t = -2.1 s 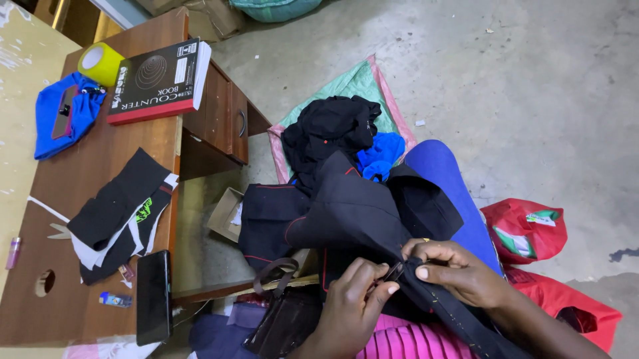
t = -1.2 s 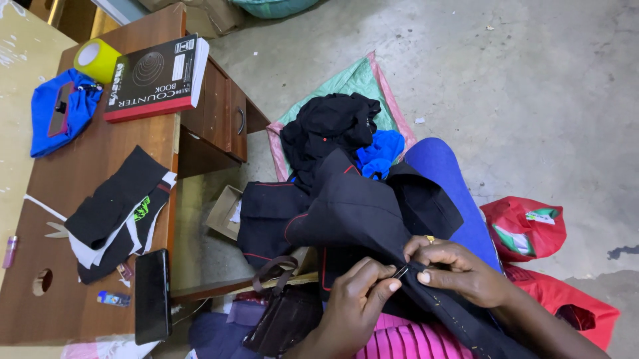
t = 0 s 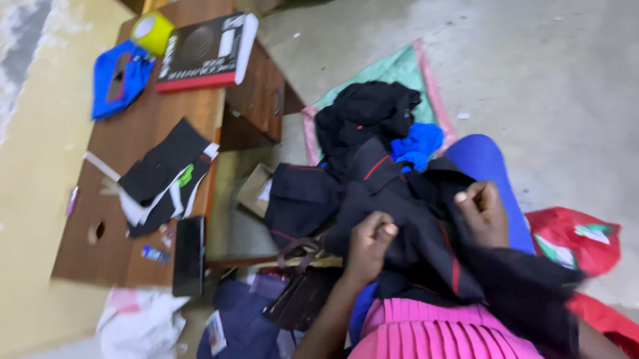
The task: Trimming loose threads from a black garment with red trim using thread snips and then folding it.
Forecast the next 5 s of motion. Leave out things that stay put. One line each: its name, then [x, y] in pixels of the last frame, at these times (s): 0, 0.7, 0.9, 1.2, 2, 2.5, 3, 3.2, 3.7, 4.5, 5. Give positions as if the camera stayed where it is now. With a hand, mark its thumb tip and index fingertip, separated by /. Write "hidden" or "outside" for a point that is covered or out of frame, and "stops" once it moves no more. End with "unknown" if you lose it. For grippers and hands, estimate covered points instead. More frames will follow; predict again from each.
thread snips: hidden hidden [275, 208] [296, 211] [295, 210] [373, 195] [298, 190] hidden hidden hidden hidden
black garment piece with red trim: [419, 234] [388, 205] [358, 179] [344, 184] [359, 197] [432, 200] [361, 205] [443, 234] [466, 239] [394, 145] [395, 164]
black garment piece: hidden hidden hidden hidden hidden [473, 266] outside outside outside outside [513, 214]
black apron with red trim and strap: [388, 251] [388, 251] [388, 251] [388, 251] [480, 223] [384, 223] stops
left hand: [393, 227]/[394, 231] [332, 195]/[323, 195] [302, 190]/[289, 190] [309, 193]/[297, 195] [316, 200]/[311, 197] [395, 194]/[390, 188] [315, 189]/[306, 162] [388, 182]/[388, 163] [449, 232]/[430, 191] [476, 194]/[499, 185] [517, 316]/[536, 325]
right hand: [459, 196]/[467, 198] [447, 226]/[440, 163] [391, 211]/[400, 188] [398, 211]/[416, 196] [513, 249]/[549, 208] [486, 293]/[482, 260] outside outside outside outside [551, 224]/[527, 230]

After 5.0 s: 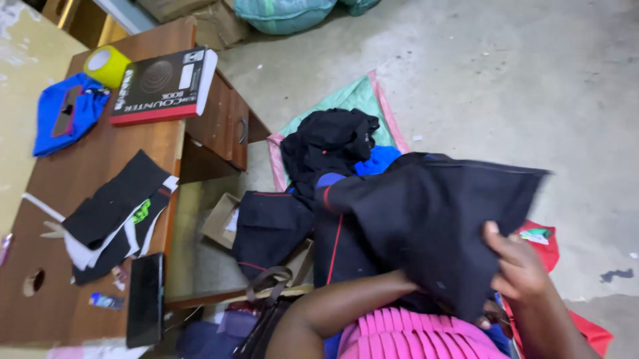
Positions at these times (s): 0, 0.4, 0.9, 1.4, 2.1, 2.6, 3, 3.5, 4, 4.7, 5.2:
black garment piece: [459, 224] [422, 223] [416, 216] [419, 196] stops
black garment piece with red piping: [270, 229] [270, 229] [270, 229] [270, 229] [277, 213] [264, 206] [322, 150] [404, 216] [418, 210] [446, 268] [434, 290]
left hand: [479, 321]/[496, 327] [462, 318]/[478, 317] [394, 276]/[400, 272] [332, 204]/[331, 200] [305, 223]/[302, 228] [271, 219]/[269, 217] [304, 215]/[307, 202] [365, 306]/[374, 293] [423, 248]/[427, 216] [390, 246]/[377, 242] [403, 254]/[392, 260]
right hand: [493, 230]/[475, 238] [433, 221]/[448, 203] [421, 237]/[430, 189] [418, 234]/[422, 197] [412, 244]/[411, 209] [412, 251]/[409, 217] [416, 241]/[418, 226] [452, 238]/[448, 233] [471, 240]/[460, 237] [481, 196]/[462, 200] [431, 293]/[450, 287]

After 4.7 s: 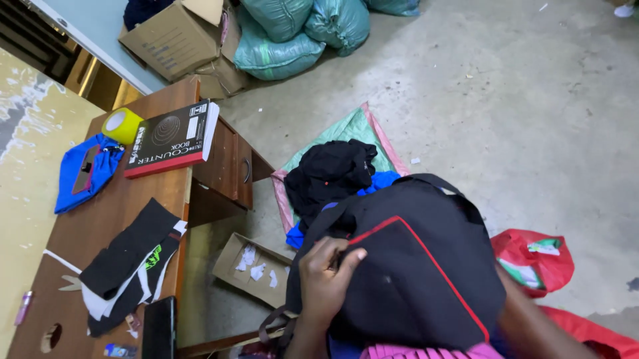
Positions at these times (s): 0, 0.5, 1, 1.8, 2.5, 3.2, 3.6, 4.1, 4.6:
thread snips: hidden [349, 271] [393, 292] [388, 290] [400, 295] [406, 294] [403, 292] stops
black garment piece with red piping: [404, 269] [382, 285] [383, 278] [383, 269] [384, 261] [407, 251] [415, 239] [414, 244] [410, 246]
left hand: [361, 255]/[349, 252] [372, 261]/[362, 267] [383, 307]/[388, 276] [392, 308]/[393, 283] [409, 311]/[398, 284] [414, 311]/[406, 285] [411, 304]/[401, 281] [413, 304]/[402, 282] [406, 300]/[399, 285]
right hand: [462, 204]/[445, 209] [411, 299]/[427, 292] [426, 280]/[409, 269] [430, 285]/[414, 269] [434, 280]/[418, 266] [447, 275]/[439, 263] [446, 285]/[441, 266] [445, 287]/[439, 272] [440, 293]/[444, 273]

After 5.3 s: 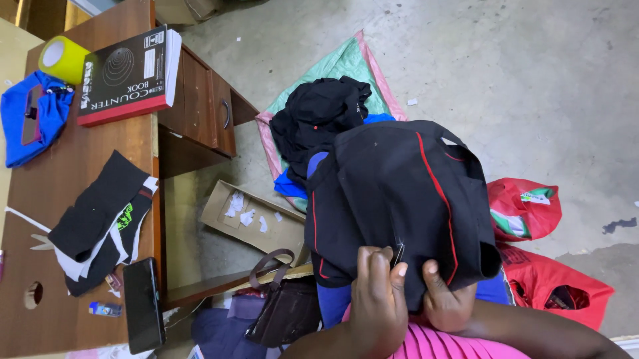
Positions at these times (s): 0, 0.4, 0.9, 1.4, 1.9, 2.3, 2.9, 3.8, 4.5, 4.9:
black garment piece with red piping: [409, 209] [412, 209] [411, 210] [412, 211] [400, 213] [393, 219] stops
left hand: [405, 266]/[395, 251] [407, 270]/[394, 245] [395, 269]/[392, 250] [395, 265]/[392, 250] [397, 270]/[392, 239] [390, 270]/[390, 241] [390, 269]/[391, 242] [390, 269]/[387, 243] [390, 267]/[390, 241] [398, 263]/[392, 237]
right hand: [431, 265]/[451, 234] [436, 255]/[450, 225] [429, 263]/[449, 240] [427, 262]/[443, 240] [440, 243]/[441, 227] [434, 241]/[425, 229] [435, 245]/[428, 228] [434, 243]/[428, 236] [432, 242]/[423, 236] [434, 241]/[425, 231]

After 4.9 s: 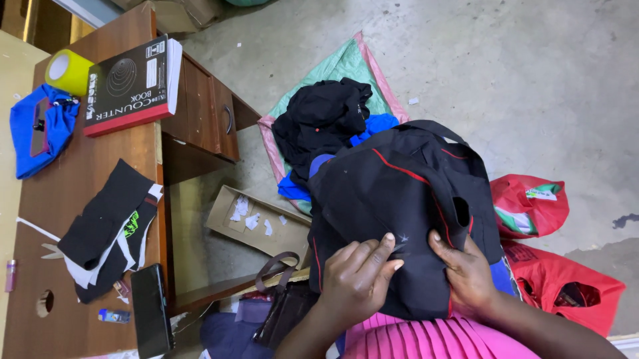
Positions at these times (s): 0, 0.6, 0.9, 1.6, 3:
left hand: [397, 262]/[391, 236] [394, 264]/[395, 237] [394, 267]/[394, 239] [385, 270]/[393, 246] [393, 268]/[391, 244]

